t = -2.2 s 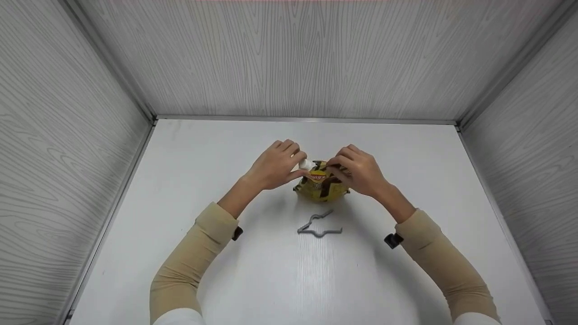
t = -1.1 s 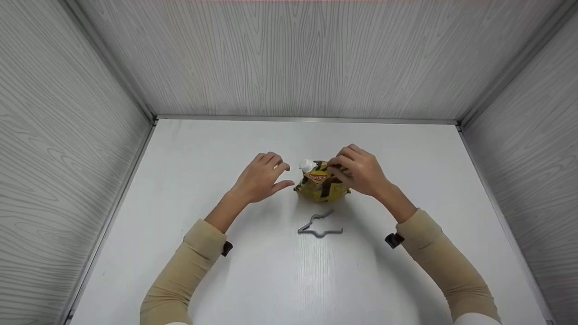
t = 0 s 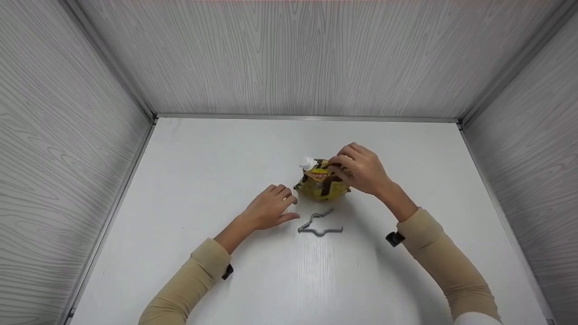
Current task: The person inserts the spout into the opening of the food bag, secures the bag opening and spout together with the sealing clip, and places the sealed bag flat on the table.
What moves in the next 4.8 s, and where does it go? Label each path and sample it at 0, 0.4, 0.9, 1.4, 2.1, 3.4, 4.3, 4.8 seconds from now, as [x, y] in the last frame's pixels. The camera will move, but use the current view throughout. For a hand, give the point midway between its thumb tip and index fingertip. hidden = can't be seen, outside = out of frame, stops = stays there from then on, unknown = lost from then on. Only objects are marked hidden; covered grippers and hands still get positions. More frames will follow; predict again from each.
gray sealing clip: [318, 224] [318, 224] [318, 224] [318, 224] [316, 224] [307, 224] stops
left hand: [293, 204] [299, 214] [303, 222] [306, 228] [303, 229] [295, 228] [294, 227] [292, 222]

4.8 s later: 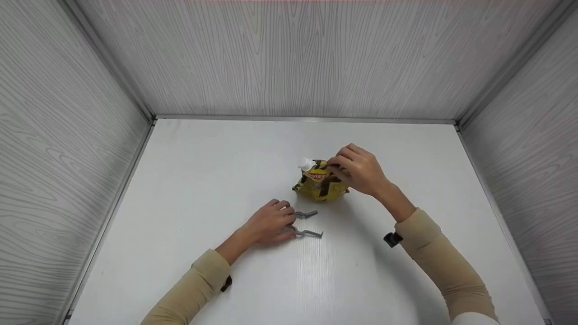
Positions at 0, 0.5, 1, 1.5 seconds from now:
gray sealing clip: [302, 225] [294, 215] [287, 206] [281, 198]
left hand: [290, 223] [284, 215] [276, 207] [271, 200]

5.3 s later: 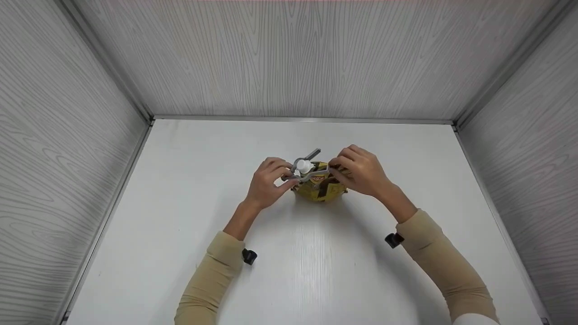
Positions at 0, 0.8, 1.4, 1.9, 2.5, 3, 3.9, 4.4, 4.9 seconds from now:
right hand: [326, 162] [324, 165] [318, 162] stops

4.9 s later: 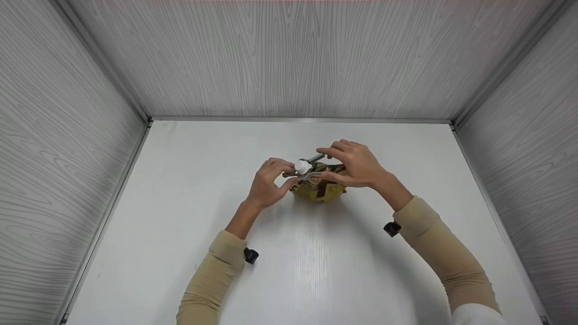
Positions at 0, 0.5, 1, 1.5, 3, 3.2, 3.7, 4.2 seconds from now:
left hand: [293, 170] [292, 169] [293, 168] [293, 167] [304, 165] stops

